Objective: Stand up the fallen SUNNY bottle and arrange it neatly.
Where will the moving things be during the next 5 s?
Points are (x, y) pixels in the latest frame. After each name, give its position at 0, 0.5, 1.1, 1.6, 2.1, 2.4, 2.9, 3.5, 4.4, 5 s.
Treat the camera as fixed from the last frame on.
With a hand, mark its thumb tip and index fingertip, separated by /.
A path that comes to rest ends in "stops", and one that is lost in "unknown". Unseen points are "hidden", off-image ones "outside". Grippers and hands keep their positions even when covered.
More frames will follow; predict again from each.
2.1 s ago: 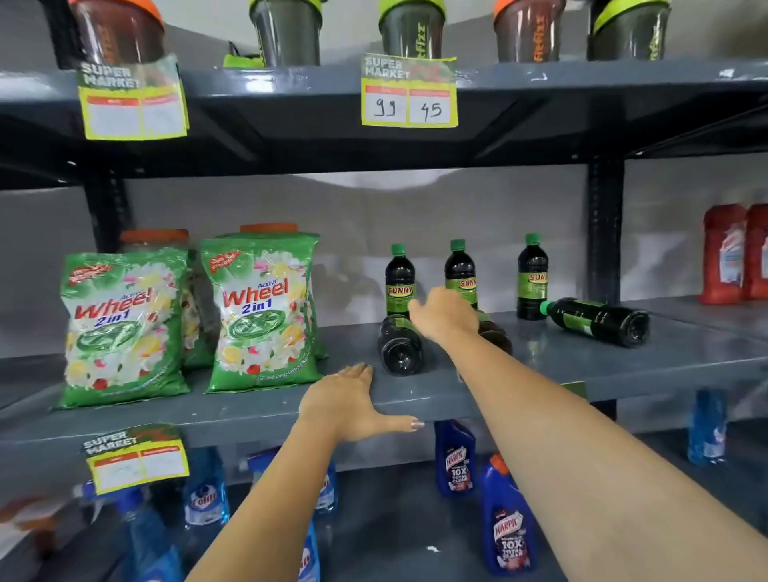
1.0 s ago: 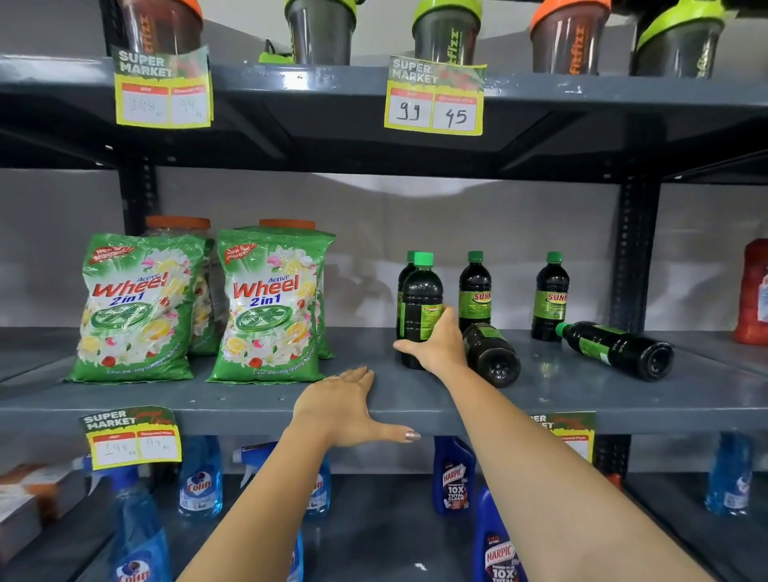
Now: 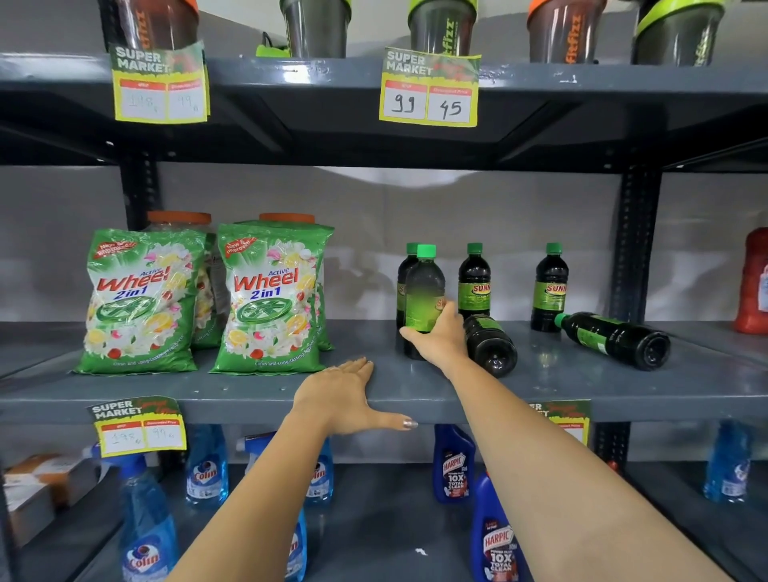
dark SUNNY bottle with green cap: (424, 304) (423, 304) (420, 303) (421, 312) (422, 317) stops
dark SUNNY bottle with green cap: (488, 343) (488, 343) (488, 343) (488, 343) (488, 343) (488, 343) (502, 347) (517, 307) (507, 306) (503, 306)
left hand: (413, 425)/(373, 358) (412, 425)/(374, 358) (411, 425)/(373, 358) (413, 425)/(373, 361) (414, 425)/(373, 361) (416, 424)/(371, 363) (530, 411)/(490, 376) (514, 410)/(486, 389) stops
right hand: (400, 330)/(436, 308) (402, 334)/(431, 304) (400, 342)/(428, 317) (397, 358)/(433, 326) (394, 362)/(455, 315) (523, 308)/(541, 293) (485, 309)/(499, 335) (493, 327)/(509, 318) (491, 345)/(512, 313) (488, 355)/(510, 331)

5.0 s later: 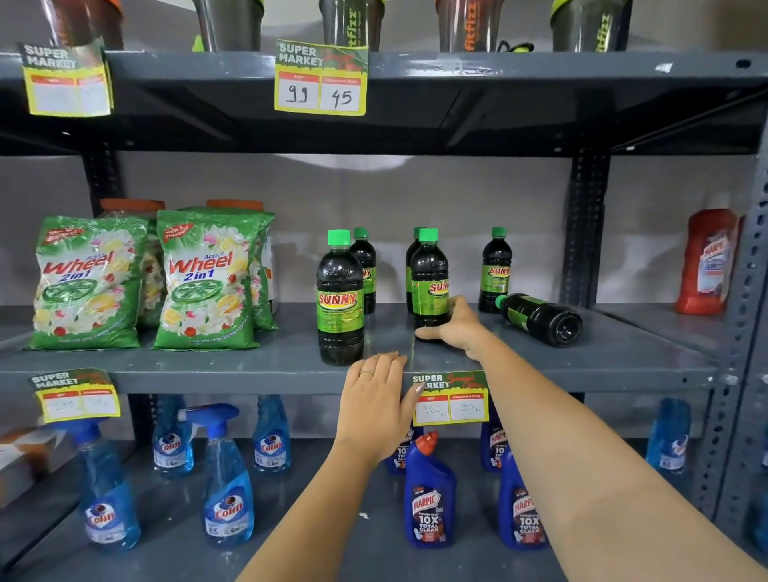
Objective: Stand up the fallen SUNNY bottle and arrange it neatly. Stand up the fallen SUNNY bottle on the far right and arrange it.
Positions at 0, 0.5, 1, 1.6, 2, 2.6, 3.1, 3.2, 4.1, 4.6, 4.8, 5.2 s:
dark SUNNY bottle with green cap: (540, 318) (540, 318) (540, 318) (540, 318) (540, 318) (540, 318) (525, 315) (518, 292) (520, 284) (518, 284) stops
left hand: (418, 381)/(402, 362) (418, 381)/(402, 361) (418, 383)/(402, 362) (418, 382)/(398, 360) (419, 383)/(400, 354) (549, 380)/(520, 343) (547, 382)/(508, 360) stops
right hand: (415, 333)/(442, 311) (412, 333)/(441, 311) (410, 326)/(438, 300) (412, 347)/(441, 312) (426, 311)/(476, 277) (543, 291)/(564, 287) (511, 300)/(534, 305) (510, 290)/(533, 296) (496, 313)/(548, 267) (500, 310)/(530, 283) (504, 315)/(524, 286) (503, 314)/(524, 290)

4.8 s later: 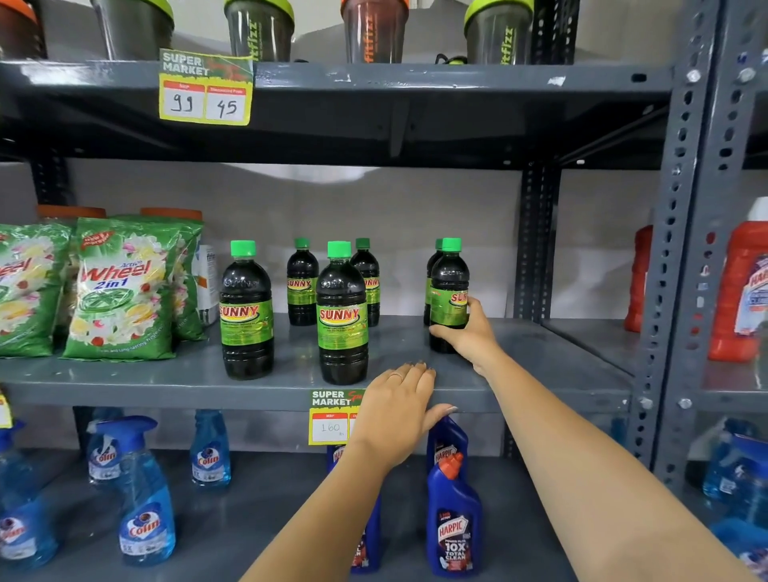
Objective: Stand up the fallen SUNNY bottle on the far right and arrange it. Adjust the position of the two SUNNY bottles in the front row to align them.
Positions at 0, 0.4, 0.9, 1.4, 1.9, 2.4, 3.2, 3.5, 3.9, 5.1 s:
dark SUNNY bottle with green cap: (449, 298) (445, 297) (447, 298) (454, 304) (464, 315) stops
left hand: (451, 401)/(425, 377) (451, 401)/(425, 376) (450, 401)/(424, 379) (452, 402)/(424, 379) (452, 400)/(427, 367) (433, 350)/(416, 339) (373, 374)/(350, 344) (375, 374)/(351, 342) (374, 375)/(351, 339) (267, 366)/(246, 349)
right hand: (430, 330)/(456, 301) (428, 329)/(455, 305) (424, 323)/(460, 304) (430, 340)/(457, 321) (439, 354)/(463, 333) (440, 357)/(511, 301) (443, 378)/(467, 335) (446, 379)/(466, 336) (445, 378)/(470, 333) (321, 371)/(362, 345)

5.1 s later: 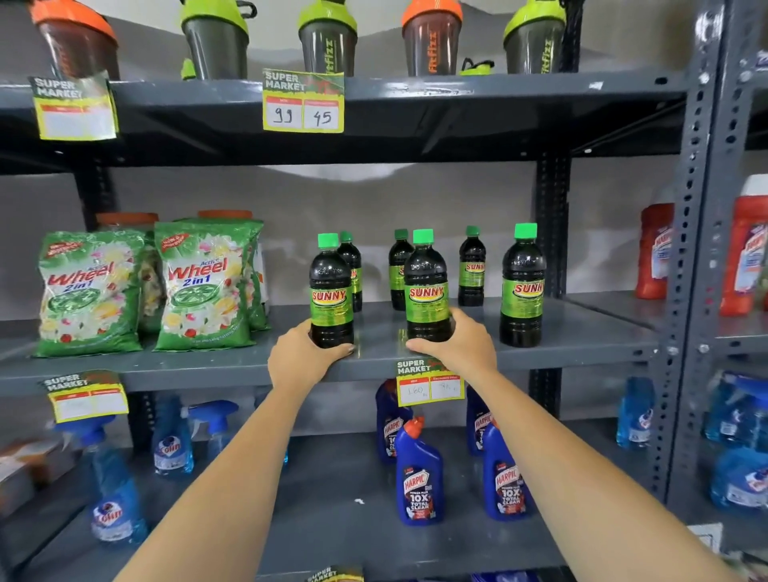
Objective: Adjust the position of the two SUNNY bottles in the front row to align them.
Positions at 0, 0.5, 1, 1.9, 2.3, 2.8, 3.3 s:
left hand: (353, 343)/(328, 331) (365, 341)/(337, 328) (367, 344)/(337, 326) (368, 344)/(338, 325) (367, 346)/(335, 326) (436, 342)/(410, 317) (445, 341)/(421, 326)
right hand: (405, 342)/(432, 320) (407, 341)/(431, 321) (408, 339)/(430, 323) (410, 336)/(429, 319) (407, 338)/(425, 318) (517, 312)/(567, 285) (506, 340)/(521, 318)

